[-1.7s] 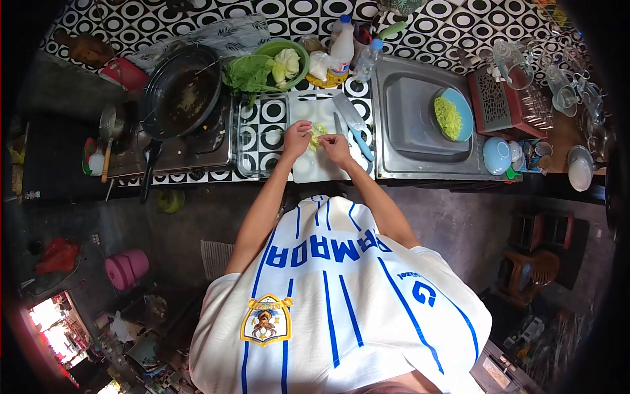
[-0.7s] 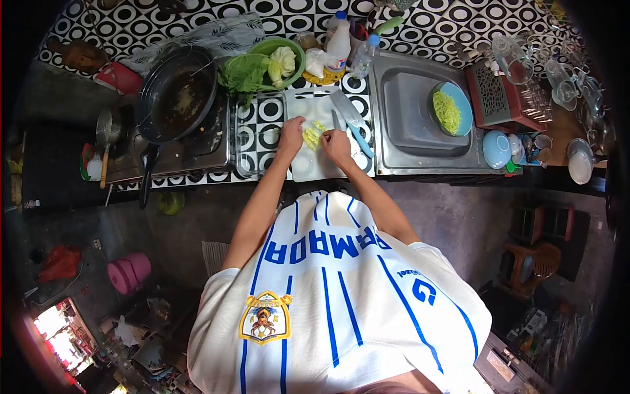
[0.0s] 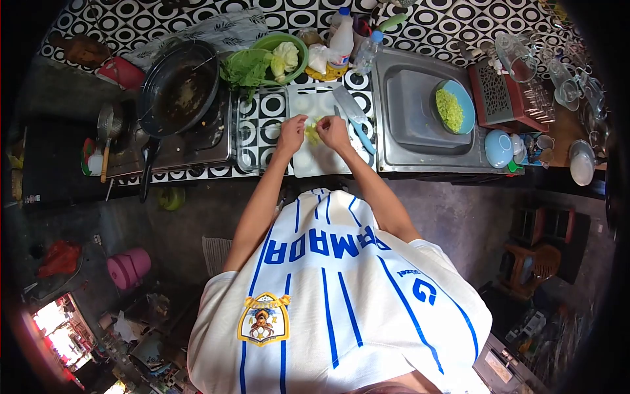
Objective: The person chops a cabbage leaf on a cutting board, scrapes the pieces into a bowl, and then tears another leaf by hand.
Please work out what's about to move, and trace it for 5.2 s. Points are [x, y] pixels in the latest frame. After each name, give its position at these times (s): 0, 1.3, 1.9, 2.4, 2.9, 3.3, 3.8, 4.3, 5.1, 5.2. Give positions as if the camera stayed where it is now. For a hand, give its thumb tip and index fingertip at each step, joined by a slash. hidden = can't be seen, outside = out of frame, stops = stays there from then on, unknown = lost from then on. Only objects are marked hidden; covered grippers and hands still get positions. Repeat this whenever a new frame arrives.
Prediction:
pale green cabbage leaf: [311, 132] [313, 138] [312, 136] [312, 132] [315, 134] [317, 135] [312, 138] [318, 137] stops
left hand: [300, 127]/[306, 117] [303, 132]/[305, 113] [303, 132]/[306, 114] [305, 133]/[314, 117] [312, 136]/[316, 128] [311, 136]/[315, 129] [312, 142]/[313, 134] [314, 138]/[316, 136] [315, 149]/[321, 138] [315, 149]/[321, 139]
right hand: [318, 125]/[320, 125] [324, 139]/[328, 142] [317, 145]/[320, 144] [321, 138]/[323, 138] [323, 139]/[326, 138] [321, 141]/[319, 134] [323, 141]/[321, 139] [324, 143]/[321, 139] [331, 139]/[330, 133] [342, 133]/[343, 128]

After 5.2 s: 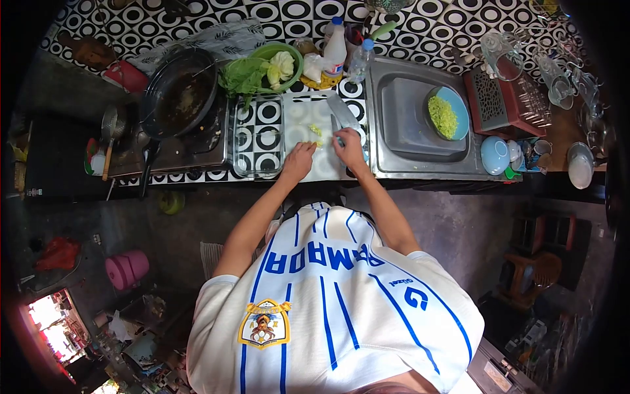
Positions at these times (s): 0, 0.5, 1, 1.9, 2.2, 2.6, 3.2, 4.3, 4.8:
large knife with blue handle: [348, 124] [350, 123] [324, 158] [320, 163] [320, 161] [329, 163] [322, 161] [322, 155] [320, 163]
right hand: [334, 140]/[335, 135] [353, 144]/[356, 128] [331, 186]/[333, 161] [326, 183]/[325, 163] [327, 178]/[327, 157] [335, 186]/[336, 166] [328, 180]/[329, 160] [328, 174]/[329, 155] [328, 179]/[327, 159]

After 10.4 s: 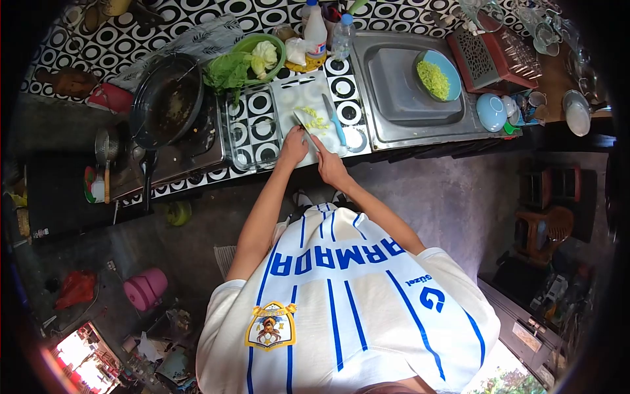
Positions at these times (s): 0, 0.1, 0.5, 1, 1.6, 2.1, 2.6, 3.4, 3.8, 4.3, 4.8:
large knife with blue handle: [310, 137] [311, 137] [313, 142] [311, 141] [311, 149] [308, 144] [303, 137] [336, 134] [326, 136] [327, 146] [326, 114]
left hand: [304, 142]/[302, 129] [305, 143]/[303, 130] [306, 148]/[302, 133] [295, 142]/[294, 128] [298, 145]/[299, 130] [301, 149]/[293, 129] [300, 149]/[293, 128] [307, 141]/[296, 122] [300, 136]/[291, 119] [292, 129]/[286, 113] [297, 116]/[297, 101]
right hand: [319, 154]/[315, 133] [321, 154]/[317, 134] [325, 158]/[320, 139] [323, 159]/[318, 141] [324, 165]/[317, 145] [318, 157]/[312, 140] [315, 155]/[310, 135] [343, 154]/[341, 135] [338, 158]/[334, 140] [341, 152]/[335, 141] [342, 116]/[336, 111]

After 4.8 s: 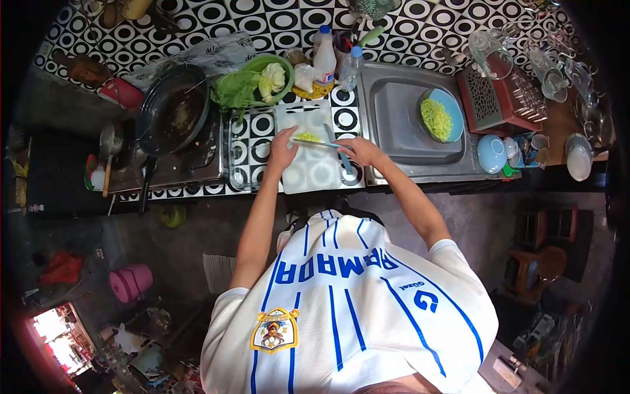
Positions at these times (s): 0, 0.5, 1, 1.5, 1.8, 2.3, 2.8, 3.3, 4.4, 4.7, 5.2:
large knife with blue handle: [325, 145] [309, 119] [302, 118] [313, 122] [316, 130] [318, 127] [319, 127] [327, 144] [321, 126] [319, 126] [314, 125]
left hand: [297, 144]/[298, 129] [295, 144]/[296, 141] [292, 146]/[293, 144] [291, 141]/[292, 138] [295, 144]/[297, 142] [296, 145]/[297, 144] [297, 144]/[297, 142] [301, 148]/[298, 144] [296, 144]/[294, 143] stops
right hand: [340, 149]/[335, 143] [320, 112]/[313, 113] [313, 111]/[304, 112] [325, 118]/[315, 115] [334, 128]/[324, 122] [333, 127]/[323, 123] [333, 124]/[322, 122] [340, 147]/[332, 142] [327, 129]/[324, 127] [326, 125]/[323, 124] [322, 123]/[317, 120]

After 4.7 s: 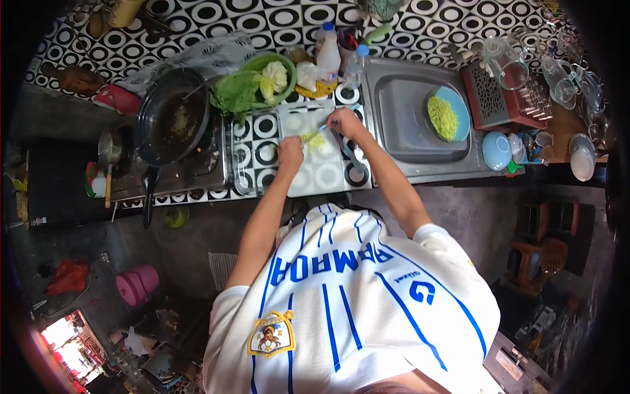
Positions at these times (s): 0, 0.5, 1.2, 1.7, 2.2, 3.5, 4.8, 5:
large knife with blue handle: [324, 127] [319, 126] [326, 139] [327, 139] [332, 140] [315, 115] [323, 128] [325, 132]
left hand: [300, 143]/[297, 142] [298, 149]/[297, 147] [293, 139]/[297, 137] [294, 135]/[298, 131] [300, 133]/[303, 129] [293, 138]/[296, 137] [293, 132]/[298, 129] [294, 134]/[300, 130]
right hand: [331, 126]/[329, 125] [327, 123]/[322, 121] [335, 140]/[331, 137] [338, 144]/[331, 140] [339, 143]/[334, 138] [323, 113]/[320, 114] [331, 130]/[328, 128] [332, 134]/[328, 132]

